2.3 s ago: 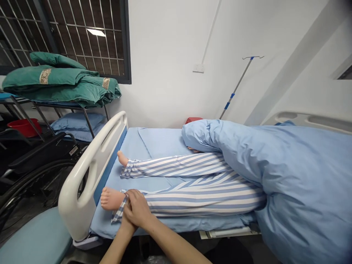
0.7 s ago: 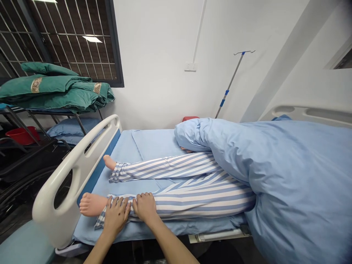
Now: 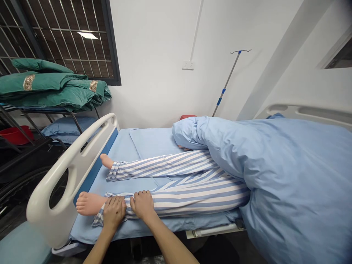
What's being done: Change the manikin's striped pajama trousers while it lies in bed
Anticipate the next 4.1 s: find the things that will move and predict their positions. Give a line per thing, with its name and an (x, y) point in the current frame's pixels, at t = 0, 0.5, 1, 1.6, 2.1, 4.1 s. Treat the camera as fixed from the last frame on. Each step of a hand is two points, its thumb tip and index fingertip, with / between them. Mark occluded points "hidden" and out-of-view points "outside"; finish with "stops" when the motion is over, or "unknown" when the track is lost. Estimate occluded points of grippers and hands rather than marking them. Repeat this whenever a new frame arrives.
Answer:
left hand: (124, 201)/(125, 198) (127, 203)/(128, 197) (126, 203)/(126, 198) (124, 202)/(125, 198) (123, 201)/(125, 198) (131, 191)/(133, 186)
right hand: (132, 198)/(136, 197) (132, 197)/(135, 197) (132, 197)/(136, 197) (131, 197)/(135, 197) (130, 196)/(134, 197) (127, 184)/(122, 180)

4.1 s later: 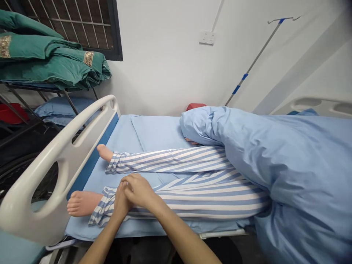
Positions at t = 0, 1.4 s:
blue and white striped pajama trousers: (198, 197) (187, 185)
right hand: (127, 187)/(121, 180) (112, 168)/(115, 150)

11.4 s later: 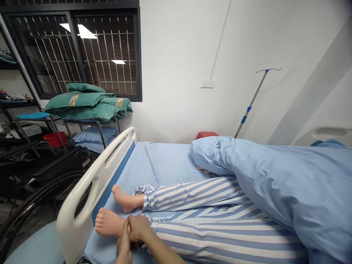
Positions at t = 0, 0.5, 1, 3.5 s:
right hand: (131, 235)/(130, 222) (130, 238)/(129, 225) (127, 239)/(125, 227) (127, 211)/(131, 196)

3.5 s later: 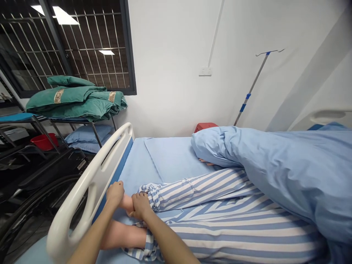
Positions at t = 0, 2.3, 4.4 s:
left hand: (118, 187)/(120, 188) (124, 203)/(121, 208) (122, 225)/(122, 231)

